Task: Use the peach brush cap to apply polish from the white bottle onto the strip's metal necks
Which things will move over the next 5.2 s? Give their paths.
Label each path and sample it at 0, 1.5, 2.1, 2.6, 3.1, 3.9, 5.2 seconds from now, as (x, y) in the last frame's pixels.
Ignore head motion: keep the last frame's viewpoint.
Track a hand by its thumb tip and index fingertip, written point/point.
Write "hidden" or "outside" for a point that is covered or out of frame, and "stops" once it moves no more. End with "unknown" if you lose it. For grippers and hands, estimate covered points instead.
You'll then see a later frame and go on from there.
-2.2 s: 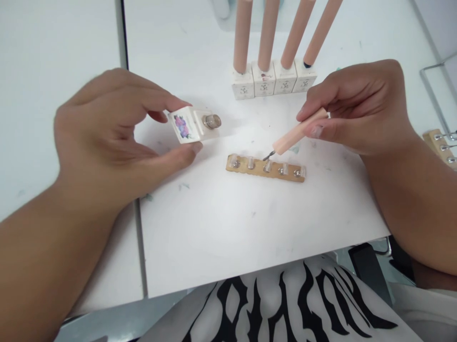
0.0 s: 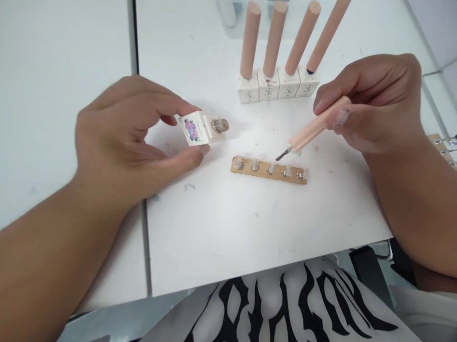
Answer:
white polish bottle with purple label: (204, 127) (225, 133) (224, 132) (219, 133) (202, 130) stops
peach brush cap: (318, 125) (275, 118) (283, 115) (289, 110) (298, 125) (299, 134) (296, 136)
left hand: (203, 144)/(207, 119) (221, 144)/(228, 125) (218, 144)/(224, 122) (216, 145)/(220, 121) (205, 145)/(203, 118) (204, 151)/(203, 117) (206, 150)/(203, 119)
right hand: (320, 118)/(322, 110) (275, 117)/(280, 123) (288, 105)/(294, 119) (298, 92)/(308, 113) (303, 106)/(312, 118) (304, 125)/(304, 126) (303, 132)/(299, 123)

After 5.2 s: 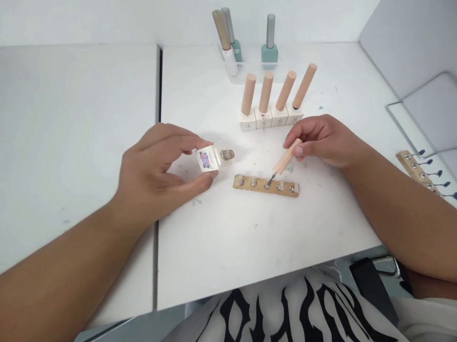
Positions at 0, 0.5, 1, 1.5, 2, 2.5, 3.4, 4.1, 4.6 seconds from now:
right hand: (291, 155)/(288, 148) (290, 154)/(288, 148) (292, 153)/(289, 147) (291, 154)/(289, 148) (291, 154)/(289, 149) (293, 154)/(291, 149) (297, 150)/(292, 145) stops

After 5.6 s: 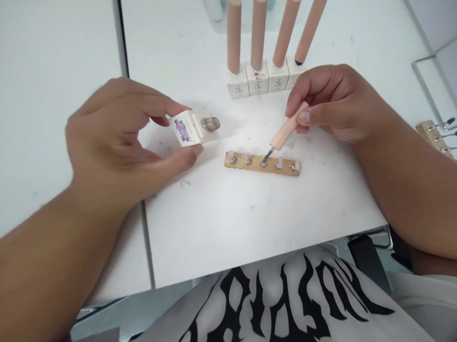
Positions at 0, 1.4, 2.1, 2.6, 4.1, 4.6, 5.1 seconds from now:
white polish bottle with purple label: (193, 127) (203, 134) (208, 132) (209, 130) hidden (193, 126) (192, 127)
peach brush cap: (288, 127) (276, 103) (253, 115) (268, 107) (287, 130) stops
left hand: (196, 148)/(197, 119) (203, 146)/(202, 122) (210, 143)/(208, 121) (207, 143)/(206, 121) unknown
right hand: (296, 121)/(293, 116) (291, 97)/(288, 89) (257, 113)/(258, 115) (277, 96)/(275, 105) (290, 117)/(288, 119) (290, 120)/(286, 116) (291, 119)/(285, 116)

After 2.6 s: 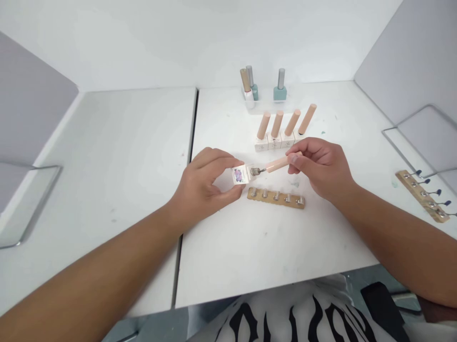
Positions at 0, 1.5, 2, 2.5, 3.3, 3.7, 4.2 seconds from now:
white polish bottle with purple label: (243, 174) hidden (232, 170) (231, 170) (237, 175) (239, 177) (240, 179)
peach brush cap: (282, 161) (294, 175) (294, 174) (292, 175) (297, 163) (294, 162) (289, 162)
right hand: (288, 156)/(286, 160) (296, 167)/(295, 169) (296, 169)/(293, 167) (297, 169)/(293, 168) (305, 157)/(302, 155) (303, 156)/(300, 156) (298, 160)/(295, 157)

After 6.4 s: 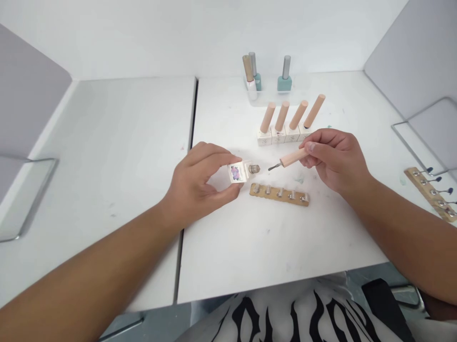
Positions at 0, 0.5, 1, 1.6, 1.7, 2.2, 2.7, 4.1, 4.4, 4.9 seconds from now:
peach brush cap: (297, 155) (300, 170) (300, 170) (301, 170) (300, 171) (303, 169) (304, 170) (293, 159) (281, 163) (280, 165)
right hand: (303, 146)/(304, 151) (299, 162)/(303, 162) (301, 162)/(302, 163) (304, 162)/(301, 162) (305, 163)/(300, 164) (306, 161)/(303, 162) (309, 162)/(305, 162) (301, 157)/(298, 154) (288, 165)/(284, 161) (284, 165)/(281, 163)

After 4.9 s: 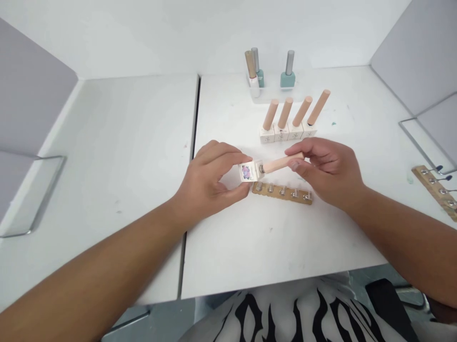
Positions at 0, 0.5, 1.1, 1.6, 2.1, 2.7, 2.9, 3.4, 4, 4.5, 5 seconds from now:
peach brush cap: (283, 162) (293, 155) (294, 155) (288, 165) (283, 168) (289, 160) (290, 158) (294, 156) (285, 166) (287, 162) (300, 156)
right hand: (287, 162)/(284, 160) (300, 150)/(298, 153) (301, 148)/(299, 152) (296, 172)/(291, 173) (288, 169)/(285, 175) (294, 149)/(295, 157) (295, 146)/(299, 157) (300, 145)/(300, 155) (295, 165)/(294, 168) (295, 158)/(292, 160) (308, 145)/(310, 153)

